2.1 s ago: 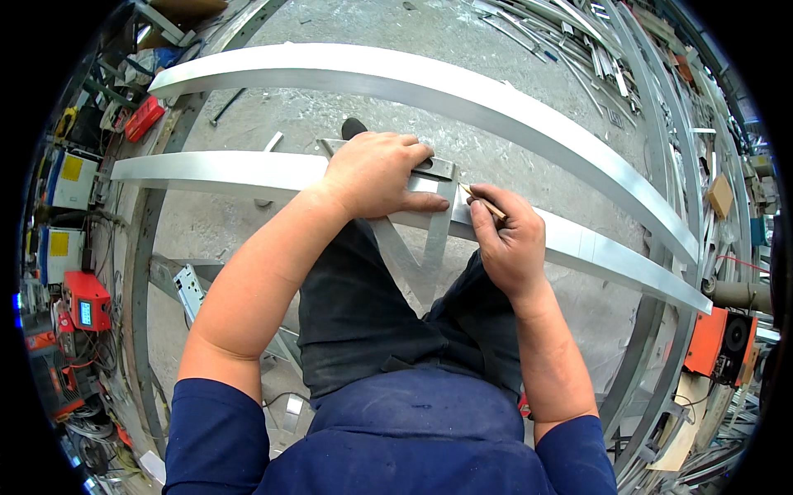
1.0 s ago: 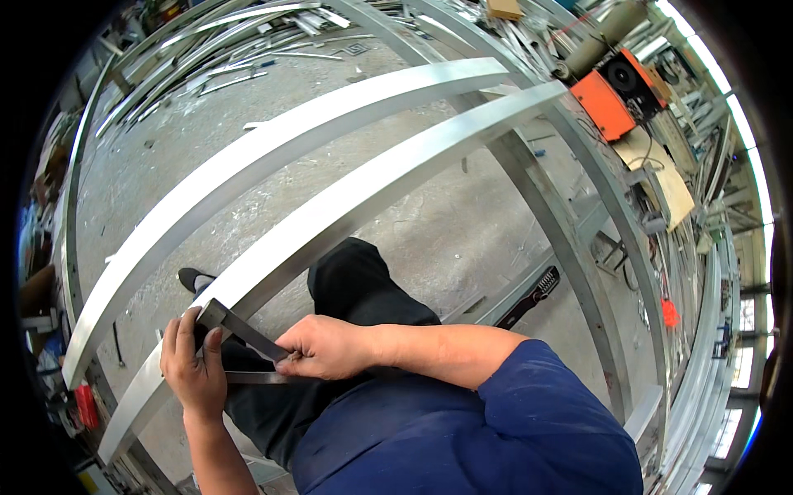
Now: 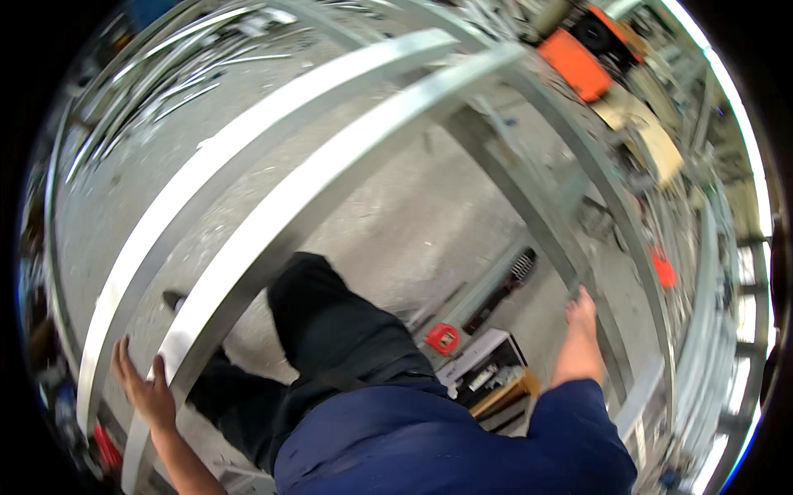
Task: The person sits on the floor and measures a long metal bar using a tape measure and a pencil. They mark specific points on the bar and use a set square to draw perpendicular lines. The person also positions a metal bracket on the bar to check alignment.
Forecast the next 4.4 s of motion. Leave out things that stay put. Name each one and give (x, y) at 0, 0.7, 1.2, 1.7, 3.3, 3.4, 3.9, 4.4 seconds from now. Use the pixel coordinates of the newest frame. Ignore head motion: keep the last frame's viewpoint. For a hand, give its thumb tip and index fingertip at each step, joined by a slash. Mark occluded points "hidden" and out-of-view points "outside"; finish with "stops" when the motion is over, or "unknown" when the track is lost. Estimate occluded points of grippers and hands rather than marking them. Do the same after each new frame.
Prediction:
wooden pencil: hidden hidden (323, 139) (307, 169) (349, 137) (394, 142) (340, 148) (332, 129)
long aluminium square tube: (291, 210) (291, 210) (291, 210) (291, 210) (291, 210) (291, 210) (291, 210) (237, 292)
thin aluminium bar: hidden (248, 486) (254, 469) (249, 470) (245, 474) stops
left hand: (153, 355)/(125, 338) outside (279, 456)/(282, 464) (270, 459)/(276, 468) (269, 469)/(281, 484) (252, 474)/(264, 489) (229, 474)/(246, 489) (165, 437)/(128, 429)
right hand: (583, 285)/(576, 291) (512, 97)/(505, 81) (304, 142)/(302, 129) (285, 172)/(290, 160) (328, 143)/(326, 122) (366, 137)/(368, 117) (315, 146)/(305, 125) (307, 138)/(307, 128)

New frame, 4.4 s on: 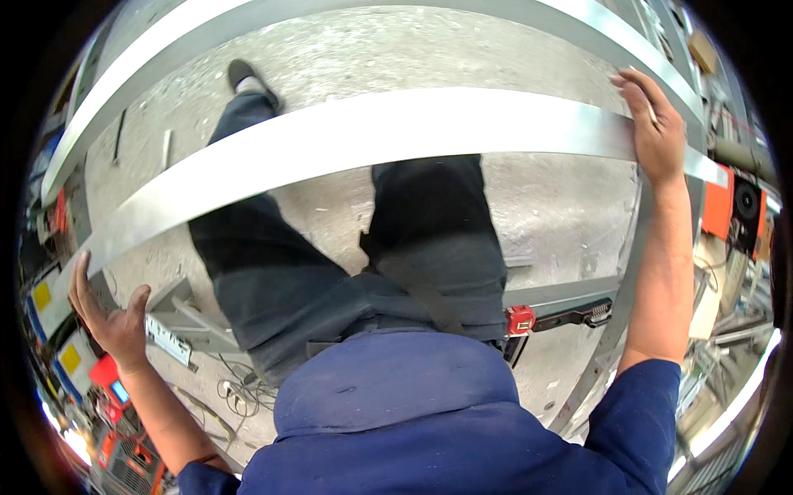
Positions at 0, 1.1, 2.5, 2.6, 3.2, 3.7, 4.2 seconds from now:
wooden pencil: (649, 111) (659, 232) hidden hidden hidden outside (603, 33)
long aluminium square tube: (384, 130) (417, 66) (444, 87) (438, 76) (380, 68) (359, 76) (359, 76)
short aluminium bar: hidden (549, 266) (555, 231) (570, 217) (770, 292) (710, 243) (394, 22)
left hand: (138, 278)/(86, 255) (132, 136)/(126, 103) (106, 107)/(119, 113) (109, 112)/(119, 115) (156, 73)/(153, 82) (293, 146)/(208, 48) (202, 85)/(189, 67)
right hand: (626, 88)/(620, 74) (657, 212)/(656, 198) (556, 227)/(558, 231) (578, 212)/(575, 212) (741, 260)/(743, 234) (459, 165)/(427, 32) (578, 78)/(581, 50)

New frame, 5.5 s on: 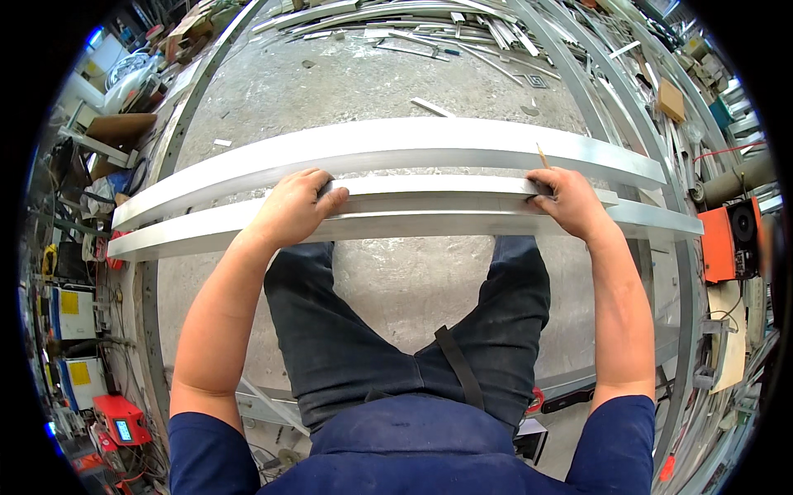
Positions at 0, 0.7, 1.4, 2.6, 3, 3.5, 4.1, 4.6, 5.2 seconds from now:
wooden pencil: (543, 157) (546, 160) (499, 270) (520, 166) (529, 163) (531, 163) (531, 158) stops
short aluminium bar: (440, 189) (436, 189) (379, 324) (409, 317) stops
thin aluminium bar: (276, 407) (276, 407) (276, 407) (411, 186) (411, 185) (419, 186) (420, 185) stops
left hand: (341, 193)/(324, 189) (342, 201)/(327, 184) (261, 368)/(249, 381) (376, 200)/(372, 185) (351, 193)/(340, 187) (349, 191)/(340, 184) (346, 192)/(340, 182) (376, 185)/(370, 180) (378, 181)/(370, 175)
right hand: (536, 204)/(531, 179) (538, 202)/(533, 179) (483, 320)/(481, 284) (495, 201)/(493, 178) (508, 193)/(511, 183) (508, 193)/(511, 183) (506, 187)/(510, 182) stops

